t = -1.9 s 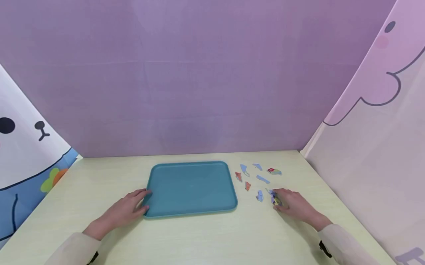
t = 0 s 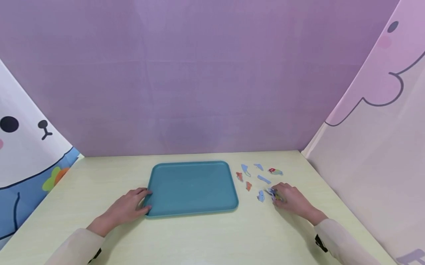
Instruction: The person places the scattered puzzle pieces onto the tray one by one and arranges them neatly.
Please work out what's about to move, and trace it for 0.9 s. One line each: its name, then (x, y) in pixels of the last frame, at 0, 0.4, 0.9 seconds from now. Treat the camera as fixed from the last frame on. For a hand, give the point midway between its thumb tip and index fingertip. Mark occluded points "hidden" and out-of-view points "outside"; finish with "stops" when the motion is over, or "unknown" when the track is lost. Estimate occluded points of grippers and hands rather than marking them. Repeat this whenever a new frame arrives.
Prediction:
blue and yellow puzzle piece: (272, 193) (265, 190) (250, 188)
right hand: (273, 196) (266, 193) (250, 190)

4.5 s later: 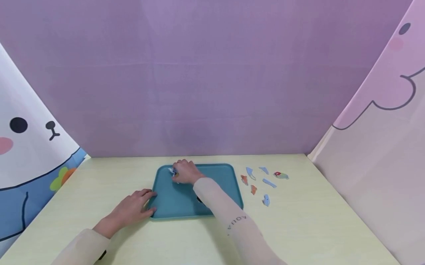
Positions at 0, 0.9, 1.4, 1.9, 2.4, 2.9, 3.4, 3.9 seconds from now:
right hand: (171, 175) (167, 175) (167, 175) (169, 177) (169, 177) (171, 177) (176, 178) (187, 183)

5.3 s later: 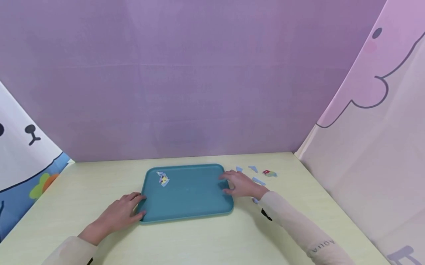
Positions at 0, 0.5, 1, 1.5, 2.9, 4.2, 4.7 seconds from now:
orange puzzle piece: (235, 179) (235, 179) (235, 179) (235, 178) (235, 176) (216, 177) (204, 179)
right hand: (219, 186) (229, 181) (232, 181) (233, 181) (232, 179) (213, 180) (201, 182)

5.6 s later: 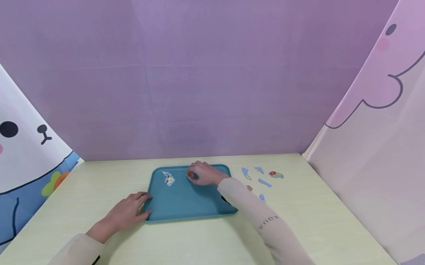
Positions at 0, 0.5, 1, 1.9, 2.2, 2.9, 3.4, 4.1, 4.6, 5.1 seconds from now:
right hand: (187, 180) (181, 179) (180, 180) (180, 179) (180, 180) (183, 179) (194, 181) (215, 185) (230, 187) (243, 189)

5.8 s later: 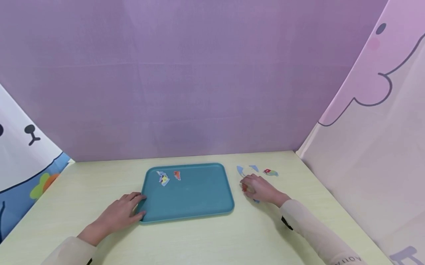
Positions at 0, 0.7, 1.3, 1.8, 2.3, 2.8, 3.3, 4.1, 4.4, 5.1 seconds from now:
small orange puzzle piece: (244, 188) (244, 186) (242, 183) (231, 180) (218, 181) (210, 178) (201, 174) (193, 172) stops
right hand: (242, 190) (242, 189) (239, 187) (229, 184) (215, 183) (206, 181) (198, 177) (188, 176) stops

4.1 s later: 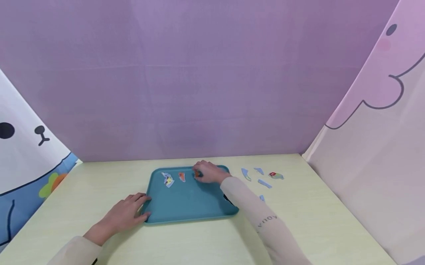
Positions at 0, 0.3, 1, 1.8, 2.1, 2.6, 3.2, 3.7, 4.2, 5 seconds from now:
right hand: (193, 177) (192, 179) (190, 177) (193, 177) (199, 175) (215, 175) (234, 174) (242, 175) stops

